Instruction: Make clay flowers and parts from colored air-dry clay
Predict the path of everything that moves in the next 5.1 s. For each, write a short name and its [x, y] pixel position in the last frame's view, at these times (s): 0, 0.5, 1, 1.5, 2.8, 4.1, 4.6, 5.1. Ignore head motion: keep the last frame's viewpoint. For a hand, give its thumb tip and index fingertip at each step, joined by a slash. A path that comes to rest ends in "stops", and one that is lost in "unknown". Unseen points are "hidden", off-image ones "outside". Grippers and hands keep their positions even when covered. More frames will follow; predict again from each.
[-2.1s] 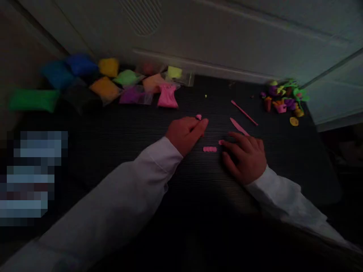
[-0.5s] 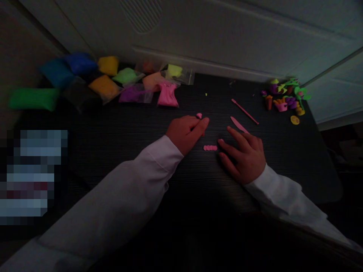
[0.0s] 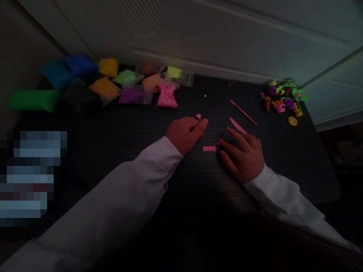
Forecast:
small pink clay disc: [220, 142] [221, 143] [221, 143] [221, 143] [222, 143] [221, 143] [220, 142] [225, 135]
pink plastic clay knife: [239, 127] [238, 127] [240, 131] [231, 149] [231, 148] hidden hidden hidden
left hand: [208, 121]/[204, 138] [207, 121]/[204, 138] [208, 122]/[204, 138] [207, 121]/[203, 138] [207, 122]/[203, 137] [208, 122]/[204, 137] [208, 123]/[204, 136] [214, 133]/[214, 129]
right hand: [223, 155]/[220, 142] [238, 136]/[238, 128] [240, 133]/[240, 131] [237, 156]/[230, 151] [236, 154]/[228, 147] [224, 145]/[222, 142] [224, 145]/[222, 142] [228, 139]/[226, 136]

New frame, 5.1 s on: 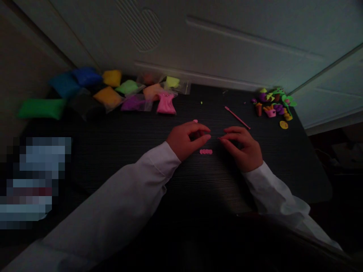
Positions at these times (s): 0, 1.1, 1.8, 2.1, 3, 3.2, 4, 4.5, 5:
small pink clay disc: [220, 138] [212, 135] [212, 135] [213, 136] [212, 139] [212, 139] [212, 138] [216, 148] [213, 150]
left hand: [210, 137]/[210, 133] [213, 139]/[212, 138] [212, 138]/[212, 137] [213, 138]/[212, 137] [211, 139]/[211, 140] [211, 138]/[211, 139] [211, 138]/[211, 138] [206, 129]/[208, 133] [205, 129]/[208, 134]
right hand: [224, 142]/[222, 139] [217, 138]/[215, 136] [217, 139]/[215, 137] [217, 139]/[215, 138] [216, 141]/[215, 140] [215, 142]/[215, 141] [215, 142]/[214, 140] [223, 154]/[219, 150] [221, 157]/[216, 153]

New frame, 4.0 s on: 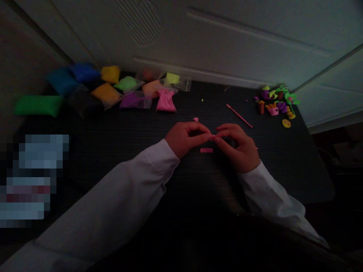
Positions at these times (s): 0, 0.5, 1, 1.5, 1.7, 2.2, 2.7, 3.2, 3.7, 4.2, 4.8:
small pink clay disc: [213, 137] [217, 146] [213, 149] [213, 149] [216, 148] [213, 149] stops
left hand: [212, 136]/[212, 136] [207, 127]/[209, 132] [206, 128]/[208, 132] [207, 134]/[211, 137] [208, 147]/[214, 150] [208, 149]/[213, 153] [207, 148]/[215, 150] [207, 149]/[214, 152] [207, 149]/[214, 151] [208, 150]/[214, 152] [201, 139]/[208, 139]
right hand: [216, 141]/[215, 138] [224, 152]/[219, 149] [222, 156]/[217, 151] [222, 155]/[218, 151] [222, 152]/[220, 149] [221, 157]/[217, 152] [221, 157]/[216, 152] [221, 157]/[215, 152] [221, 159]/[215, 153] [223, 156]/[220, 152] [221, 162]/[214, 154]

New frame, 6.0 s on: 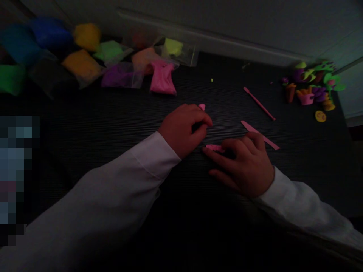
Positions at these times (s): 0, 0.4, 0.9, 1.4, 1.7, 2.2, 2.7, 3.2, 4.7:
left hand: [206, 126]/[212, 125] [206, 126]/[211, 125] [207, 126]/[211, 126] [206, 126]/[211, 126] [206, 126]/[212, 125] [206, 127]/[212, 126] [207, 127]/[212, 126] [207, 127]/[212, 126] [210, 141]/[215, 145]
right hand: [215, 172]/[206, 150] [216, 171]/[209, 148] [225, 164]/[215, 148] [217, 166]/[206, 151] [218, 164]/[208, 148] [221, 164]/[211, 147] [224, 164]/[216, 147] [224, 164]/[215, 148] [218, 154]/[216, 148]

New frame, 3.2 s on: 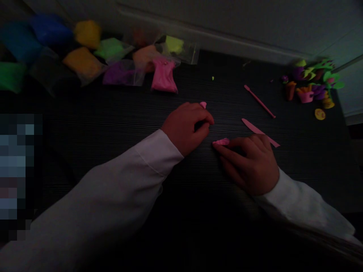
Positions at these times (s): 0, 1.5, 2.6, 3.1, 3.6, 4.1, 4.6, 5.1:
left hand: [209, 124]/[213, 124] [211, 139]/[216, 142] [212, 138]/[216, 141] [211, 137]/[217, 138] stops
right hand: [225, 161]/[216, 145] [220, 151]/[217, 145] [222, 153]/[219, 147] [222, 152]/[221, 146] [222, 149]/[222, 144] [224, 147]/[223, 143] [225, 145]/[223, 140] [227, 143]/[224, 138]

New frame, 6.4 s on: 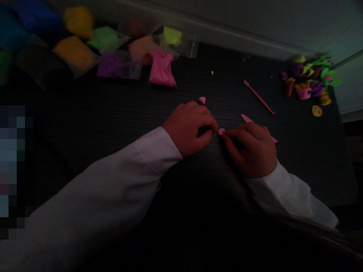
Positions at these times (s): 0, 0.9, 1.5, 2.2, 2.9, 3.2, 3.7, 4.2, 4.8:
pink clay petal strip (rose): [221, 131] [221, 131] [221, 130] [222, 129] [227, 126] [264, 123] hidden hidden hidden
left hand: [212, 132]/[217, 131] [212, 133]/[217, 131] [212, 133]/[217, 131] [212, 133]/[216, 132] [211, 131]/[217, 128] [211, 124]/[218, 122] unknown
right hand: [227, 140]/[225, 135] [228, 142]/[226, 134] [228, 139]/[225, 132] [228, 137]/[227, 131] [233, 133]/[226, 124] [261, 133]/[264, 119] unknown

